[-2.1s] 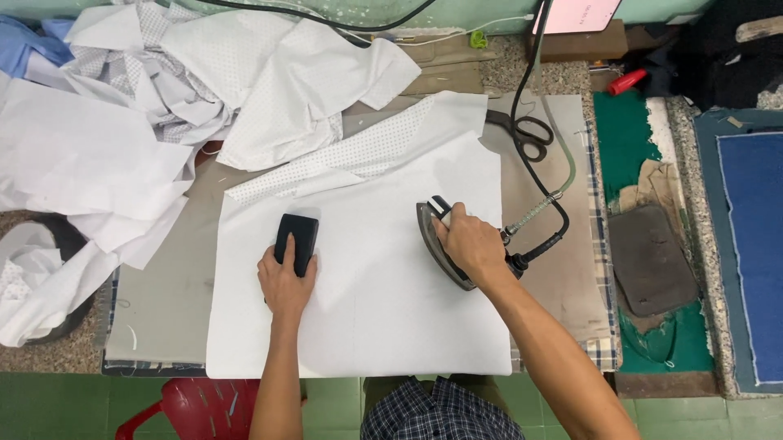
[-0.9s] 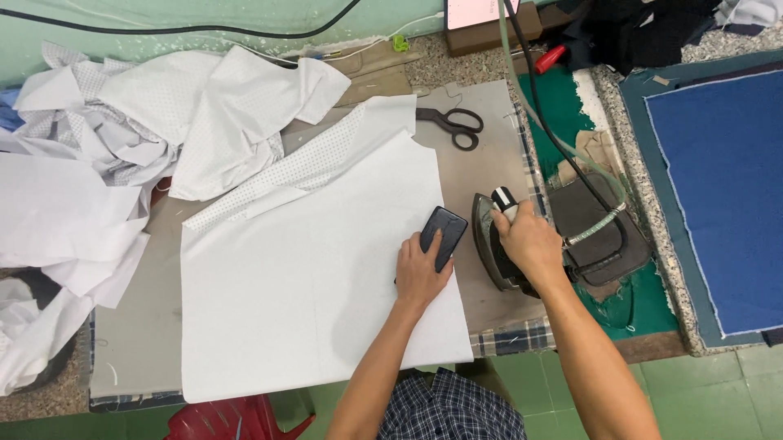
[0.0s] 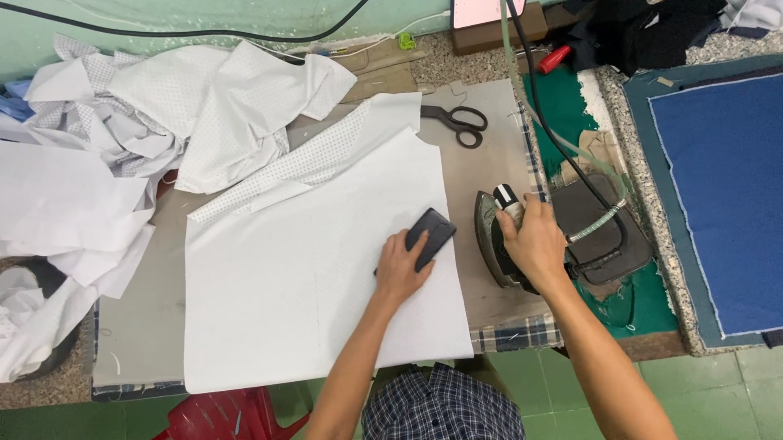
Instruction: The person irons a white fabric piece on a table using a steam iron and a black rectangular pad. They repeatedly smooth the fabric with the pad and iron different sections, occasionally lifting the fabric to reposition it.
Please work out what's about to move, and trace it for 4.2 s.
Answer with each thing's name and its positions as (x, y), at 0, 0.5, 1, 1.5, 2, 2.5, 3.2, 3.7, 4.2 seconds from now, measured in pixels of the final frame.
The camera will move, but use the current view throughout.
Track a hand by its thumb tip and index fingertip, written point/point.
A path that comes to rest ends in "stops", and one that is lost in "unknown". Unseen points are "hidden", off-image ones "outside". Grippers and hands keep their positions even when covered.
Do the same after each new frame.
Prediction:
steam iron: (508, 242) (508, 243) (395, 285) (377, 299) (421, 300) (427, 293) (431, 225) (431, 202) (448, 208)
black rectangular pad: (427, 240) (269, 282) (261, 270) (261, 269) (261, 269) (277, 277) (445, 298) stops
left hand: (429, 262)/(424, 234) (286, 293)/(265, 276) (279, 281)/(258, 265) (280, 280)/(259, 264) (278, 281)/(258, 264) (297, 292)/(275, 273) (463, 310)/(442, 289) stops
right hand: (498, 218)/(525, 205) (515, 256)/(529, 219) (369, 287)/(382, 261) (340, 304)/(359, 295) (393, 283)/(415, 284) (402, 277)/(424, 277) (399, 209)/(424, 206) (399, 185)/(423, 181) (420, 192)/(441, 190)

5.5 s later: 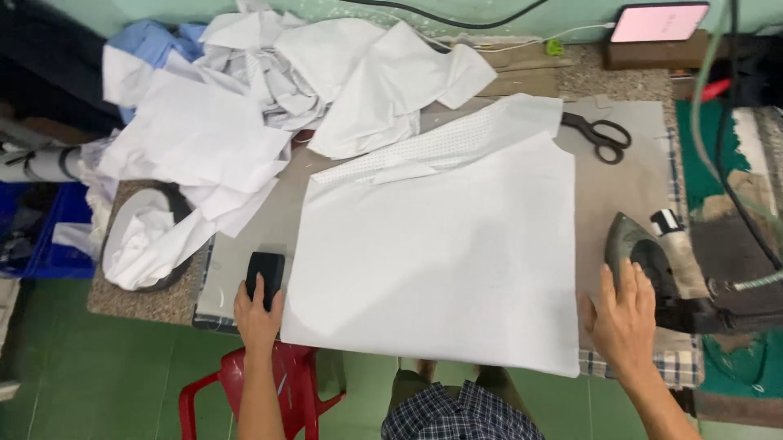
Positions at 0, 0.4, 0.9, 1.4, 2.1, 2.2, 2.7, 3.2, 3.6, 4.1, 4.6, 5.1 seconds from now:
black rectangular pad: (263, 281) (249, 274) (246, 283) stops
white fabric shirt panel: (434, 244) (434, 244) (434, 244) (428, 244) (444, 257) (446, 260) (448, 258) (450, 245) (446, 235) (444, 238) (443, 243) (438, 228)
left hand: (280, 295)/(260, 275) (266, 286)/(245, 267) (333, 269)/(317, 245) (352, 269)/(334, 247) (358, 322)/(340, 292) (359, 328)/(341, 298) (388, 235)/(371, 218) (364, 147)/(350, 124) (415, 256)/(407, 234) (388, 285)/(368, 255) (387, 308)/(366, 276) (478, 319)/(453, 282)
right hand: (581, 294)/(605, 268) (530, 321)/(546, 292) (504, 303)/(515, 273) (494, 299)/(503, 270) (509, 355)/(519, 319) (512, 362)/(521, 327) (518, 344)/(531, 310) (530, 308)/(546, 274) (511, 300)/(522, 268) (500, 317)/(510, 286) (498, 345)/(507, 308) (655, 301)/(680, 274)

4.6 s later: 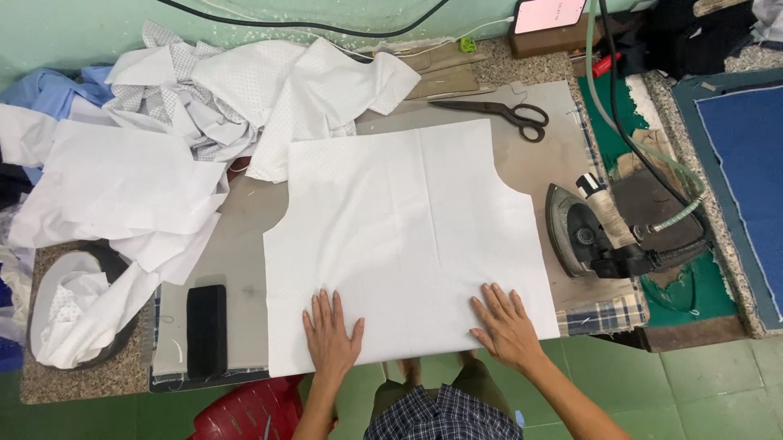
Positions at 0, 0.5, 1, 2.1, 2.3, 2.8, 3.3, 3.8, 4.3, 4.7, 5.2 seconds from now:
steam iron: (586, 231) (586, 231) (590, 228) (320, 325) (319, 323) (302, 288) (281, 268) (272, 257) (266, 249) (258, 242) (253, 237)
black rectangular pad: (207, 331) (207, 331) (207, 331) (207, 331) (202, 324) (327, 366) (327, 310) (319, 306) stops
left hand: (361, 321)/(334, 293) (450, 310)/(420, 280) (525, 328)/(493, 296) (229, 316)/(188, 313) (225, 329)/(193, 323) (348, 384)/(316, 356) (343, 326)/(325, 298) (337, 321)/(320, 294) stops
right hand: (474, 330)/(475, 294) (600, 257)/(614, 228) (586, 204)/(588, 202) (300, 347)/(303, 319) (299, 345)/(303, 319) (280, 318)/(283, 290) (257, 298)/(261, 269) (247, 287)/(256, 261) (244, 277)/(251, 251) (237, 268)/(244, 242) (229, 262)/(241, 234)

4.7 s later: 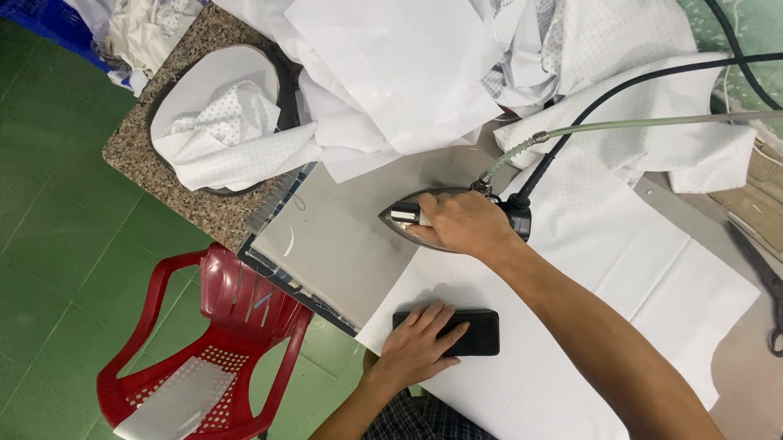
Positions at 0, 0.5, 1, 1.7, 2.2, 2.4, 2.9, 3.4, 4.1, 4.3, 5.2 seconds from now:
steam iron: (450, 219) (449, 208) (498, 273) (634, 389) (598, 389) (549, 394) (561, 438) (664, 407) (680, 411) (662, 423) outside
black rectangular pad: (454, 332) (452, 331) (433, 349) (503, 267) (504, 266) (504, 267) (506, 270) (508, 272) (529, 334) (539, 357) (563, 396)
left hand: (459, 360)/(466, 324) (456, 359)/(465, 324) (436, 368)/(441, 341) (497, 281)/(502, 250) (497, 278)/(498, 248) (497, 277)/(498, 249) (499, 283)/(501, 252) (499, 284)/(501, 252) (518, 343)/(520, 309) (533, 364)/(532, 330) (561, 399)/(545, 359)
right hand: (411, 228)/(439, 207) (408, 214)/(441, 195) (482, 248)/(513, 249) (645, 358)/(650, 376) (578, 368)/(597, 365) (509, 394)/(533, 387) (522, 438)/(546, 433) (679, 381)/(687, 398) (705, 387)/(711, 403) (693, 400)/(697, 417) outside

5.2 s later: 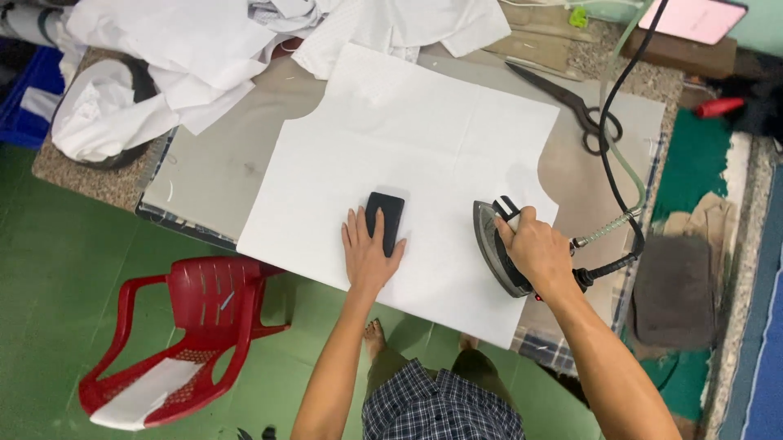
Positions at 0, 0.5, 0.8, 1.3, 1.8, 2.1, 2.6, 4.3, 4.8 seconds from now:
steam iron: (511, 247) (565, 210) (612, 232) (619, 239) stops
black rectangular pad: (383, 224) (510, 261) (552, 256) (497, 216) (310, 177) (231, 152) (212, 153) stops
white fabric shirt panel: (410, 189) (410, 189) (410, 189) (410, 189) (410, 189) (410, 189) (407, 192) (394, 212) (394, 212)
left hand: (405, 241)/(381, 212) (521, 285)/(506, 248) (556, 282)/(544, 246) (493, 243)/(490, 207) (318, 199)/(304, 168) (243, 173)/(231, 145) (317, 185)/(306, 153) (397, 254)/(386, 218) (542, 313)/(529, 269)
right hand: (499, 222)/(523, 232) (558, 184)/(583, 192) (609, 205)/(634, 216) (620, 212)/(648, 212) (626, 281)/(651, 241) (487, 250)/(511, 226) (417, 230)/(440, 207) unknown

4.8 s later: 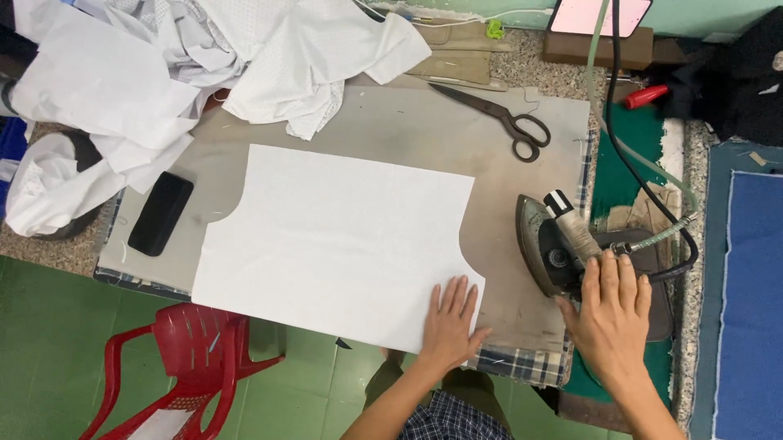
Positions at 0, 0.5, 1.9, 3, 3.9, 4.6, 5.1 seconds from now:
steam iron: (557, 246) (555, 251) (218, 280) (225, 277) (203, 252) (192, 242) (187, 236)
black rectangular pad: (160, 214) (160, 214) (160, 214) (234, 353) (290, 285) (282, 282) (283, 282)
left hand: (493, 327)/(475, 285) (428, 324)/(405, 290) (179, 217)/(149, 196) (236, 375)/(233, 344) (311, 296)/(305, 267) (303, 296)/(290, 264) (306, 296)/(288, 260)
right hand: (559, 300)/(592, 262) (565, 249)/(588, 219) (188, 302)/(195, 274) (190, 302)/(209, 275) (172, 277)/(184, 251) (163, 267)/(177, 244) (155, 259)/(171, 237)

